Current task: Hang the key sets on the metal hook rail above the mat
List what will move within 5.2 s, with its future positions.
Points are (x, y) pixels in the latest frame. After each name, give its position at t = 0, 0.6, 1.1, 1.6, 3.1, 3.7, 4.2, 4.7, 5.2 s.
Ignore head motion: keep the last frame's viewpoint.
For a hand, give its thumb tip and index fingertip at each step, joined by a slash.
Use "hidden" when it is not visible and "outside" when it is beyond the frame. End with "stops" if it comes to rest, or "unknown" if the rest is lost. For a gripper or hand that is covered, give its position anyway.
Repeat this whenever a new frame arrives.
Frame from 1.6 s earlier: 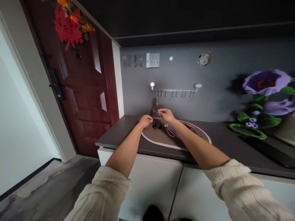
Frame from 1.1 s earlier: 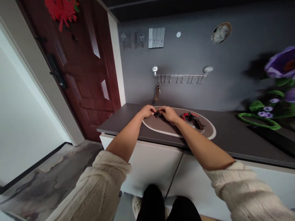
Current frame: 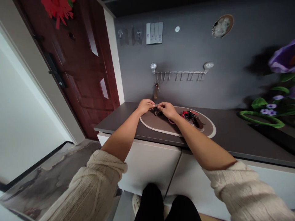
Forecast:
black-headed key set: (156, 110) (158, 109) (160, 106) (164, 88) hidden (161, 85) stops
left hand: (155, 106)/(155, 105) (158, 104)/(157, 104) (157, 101)/(157, 102) (155, 107)/(156, 108) (155, 109)/(156, 110) (156, 110)/(157, 109) (160, 110)/(157, 112) (160, 109)/(158, 111) (160, 107)/(160, 108)
right hand: (158, 107)/(157, 107) (159, 104)/(159, 105) (164, 101)/(163, 103) (167, 84)/(167, 84) unknown

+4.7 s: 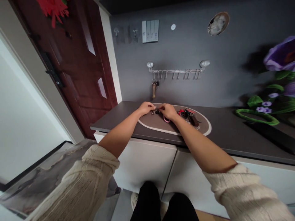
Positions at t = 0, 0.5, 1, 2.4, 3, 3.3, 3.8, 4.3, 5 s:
silver key bunch: (154, 112) (155, 110) (157, 108) (159, 104) (160, 88) (161, 82) (161, 82) (161, 83) (161, 86)
left hand: (156, 108)/(155, 109) (157, 105)/(156, 106) (156, 102)/(156, 102) (158, 101)/(158, 102) (158, 104)/(157, 106) (157, 104)/(157, 106) (158, 105)/(158, 107) (158, 104)/(157, 106) (158, 108)/(157, 108)
right hand: (160, 110)/(158, 109) (159, 109)/(158, 109) (158, 104)/(158, 105) (161, 100)/(162, 101) (164, 84)/(164, 85) (164, 79)/(164, 79) (164, 79)/(164, 78) unknown

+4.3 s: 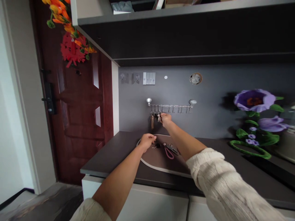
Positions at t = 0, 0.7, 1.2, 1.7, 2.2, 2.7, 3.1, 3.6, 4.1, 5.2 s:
key with black fob: (158, 145) (158, 145) (158, 145) (158, 146) (157, 142) (159, 141) (159, 141) (161, 141) (164, 138) (164, 114)
left hand: (157, 137)/(157, 139) (158, 141)/(156, 140) (159, 148)/(159, 141) (158, 146)/(159, 144) (157, 140)/(158, 139) stops

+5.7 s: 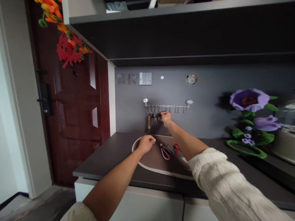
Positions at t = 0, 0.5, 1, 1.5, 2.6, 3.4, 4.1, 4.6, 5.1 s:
key set with pink loop: (165, 152) (165, 152) (165, 152) (163, 152) (163, 150) (163, 148) (165, 144) (167, 128) (165, 119)
left hand: (155, 140)/(156, 143) (154, 142)/(154, 143) (157, 143)/(156, 143) (160, 145)/(159, 145) (159, 139)/(159, 138) (161, 137)/(160, 135) (161, 136)/(161, 137) (162, 139)/(162, 141) (162, 139)/(162, 141)

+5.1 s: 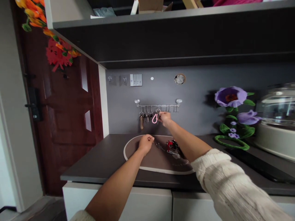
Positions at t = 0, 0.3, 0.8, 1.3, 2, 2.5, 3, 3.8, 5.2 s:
key ring with slim metal key: (159, 146) (159, 146) (159, 146) (159, 146) (159, 146) (158, 146) (157, 146) (157, 141) (164, 122)
left hand: (153, 138)/(154, 140) (153, 138)/(154, 140) (153, 138)/(153, 140) (154, 139)/(154, 140) (155, 144)/(157, 140) (155, 144)/(156, 144) (154, 142)/(155, 143) (155, 137)/(155, 137) (156, 140)/(157, 142)
right hand: (159, 114)/(158, 113) (158, 115)/(157, 114) (158, 116)/(158, 117) (160, 122)/(159, 122) (161, 141)/(158, 141) (162, 144)/(159, 144) (160, 144)/(158, 144) (157, 138)/(157, 139) (166, 120)/(166, 120)

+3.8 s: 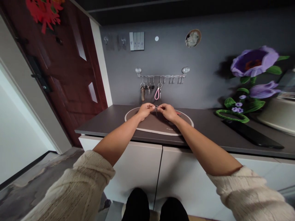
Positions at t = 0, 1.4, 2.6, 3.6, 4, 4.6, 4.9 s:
key ring with slim metal key: (156, 110) (166, 92) (165, 89) stops
left hand: (155, 107)/(155, 107) (156, 110)/(157, 112) (156, 110)/(157, 112) (157, 114)/(158, 114) (166, 114)/(166, 115) (167, 116)/(166, 118) (167, 112)/(166, 114)
right hand: (158, 108)/(157, 109) (168, 91)/(168, 91) (167, 87)/(166, 86) (170, 100)/(168, 100) (172, 109)/(171, 108) (171, 112)/(169, 110) (172, 112)/(169, 110)

